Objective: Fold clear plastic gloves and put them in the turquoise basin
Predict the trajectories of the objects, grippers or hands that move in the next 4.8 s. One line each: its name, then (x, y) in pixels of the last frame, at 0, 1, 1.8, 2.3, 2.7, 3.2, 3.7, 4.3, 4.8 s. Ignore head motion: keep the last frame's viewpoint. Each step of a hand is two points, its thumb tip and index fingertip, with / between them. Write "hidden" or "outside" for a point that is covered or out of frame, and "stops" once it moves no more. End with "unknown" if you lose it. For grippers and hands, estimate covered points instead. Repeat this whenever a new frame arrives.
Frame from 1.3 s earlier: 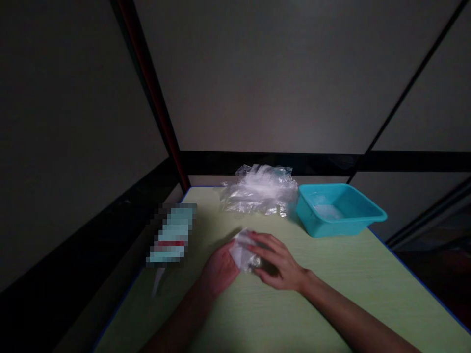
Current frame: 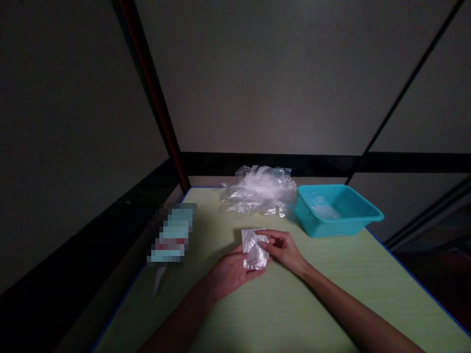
folded clear plastic glove: (255, 249) (294, 197) (342, 191) (325, 203) (314, 218) (307, 228) (304, 226) stops
turquoise plastic basin: (337, 210) (337, 210) (333, 210) (328, 225) (326, 222) stops
left hand: (252, 257)/(260, 245) (282, 229)/(285, 220) (313, 203)/(309, 203) (301, 218)/(299, 213) (304, 221)/(304, 216) stops
right hand: (260, 246)/(254, 236) (299, 194)/(292, 183) (346, 187)/(338, 178) (334, 197)/(321, 192) (324, 212)/(314, 213) (314, 221)/(303, 219) (309, 218)/(298, 218) (314, 219)/(299, 218) unknown

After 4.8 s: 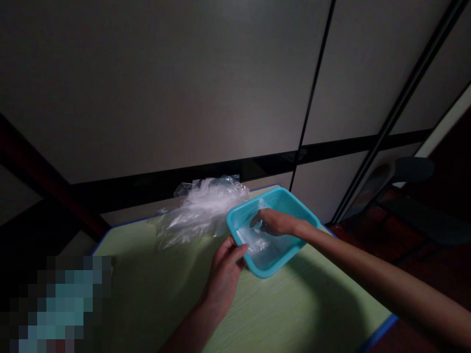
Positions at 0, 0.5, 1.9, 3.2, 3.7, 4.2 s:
folded clear plastic glove: (258, 239) (257, 239) (257, 239) (271, 211) stops
turquoise plastic basin: (272, 231) (272, 232) (269, 232) (275, 210) stops
left hand: (250, 244)/(250, 237) (250, 243)/(251, 236) (248, 243)/(248, 235) (235, 235)/(230, 233) (199, 255)/(194, 254) (179, 267)/(175, 265)

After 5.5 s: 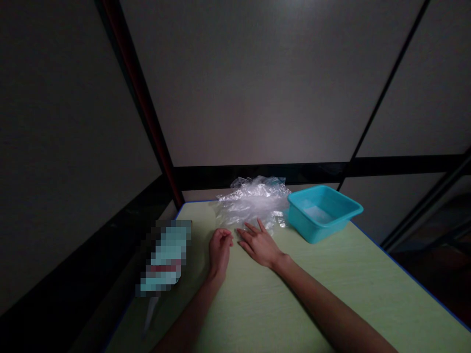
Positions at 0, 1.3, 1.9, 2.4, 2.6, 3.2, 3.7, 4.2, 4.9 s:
clear plastic glove: (252, 218) (258, 290) (278, 300) (287, 308) (283, 304) (281, 303) (278, 299) (273, 296) (275, 292)
right hand: (240, 243)/(236, 231) (265, 281)/(269, 245) (283, 261)/(277, 244) (285, 259)/(273, 247) (283, 256)/(273, 243) (279, 265)/(276, 239) (283, 256)/(282, 233) (282, 252)/(274, 244) (281, 248)/(273, 239)

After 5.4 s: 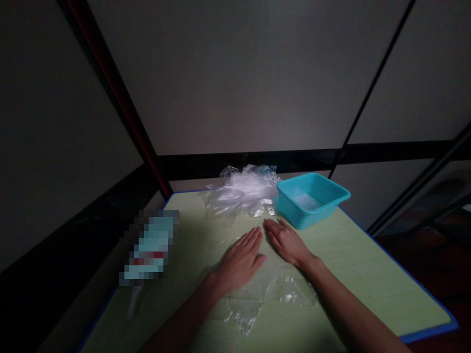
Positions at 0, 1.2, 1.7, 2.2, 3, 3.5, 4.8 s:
clear plastic glove: (261, 274) (251, 268) (253, 282) (260, 281) (254, 279) stops
left hand: (263, 258)/(264, 235) (226, 269)/(223, 243) (225, 266)/(222, 239) (261, 286)/(261, 258) (234, 291)/(230, 262) (234, 291)/(228, 262) (268, 251)/(260, 233)
right hand: (269, 234)/(262, 225) (246, 307)/(229, 290) (314, 337)/(295, 341) (267, 292)/(265, 263) (259, 300)/(273, 262) (274, 252)/(271, 231) unknown

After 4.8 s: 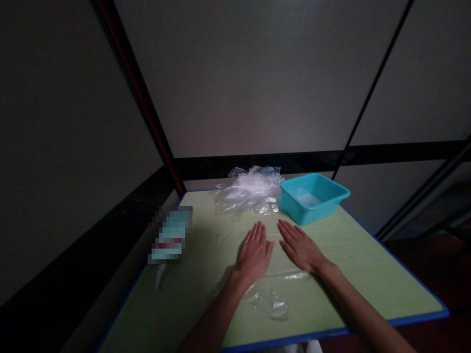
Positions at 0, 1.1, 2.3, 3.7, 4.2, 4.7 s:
clear plastic glove: (261, 267) (256, 264) (256, 267) (263, 265) (263, 269) (277, 302)
left hand: (272, 243)/(264, 227) (234, 246)/(230, 230) (233, 274)/(234, 252) (233, 305)/(246, 281) (216, 270)/(226, 269) (188, 289)/(207, 298)

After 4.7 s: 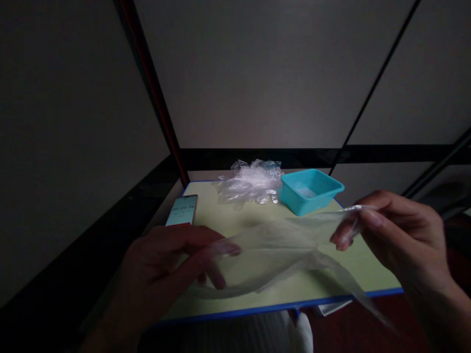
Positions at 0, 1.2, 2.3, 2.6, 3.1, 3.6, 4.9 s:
clear plastic glove: (283, 253) (263, 247) stops
left hand: (215, 245)/(231, 251) (230, 216)/(230, 214) (258, 230)/(259, 217) unknown
right hand: (364, 215)/(355, 222) (273, 203)/(273, 206) (261, 224)/(262, 209) (261, 224)/(262, 209) (261, 223)/(261, 207) (271, 237)/(264, 218) (285, 273)/(282, 243)

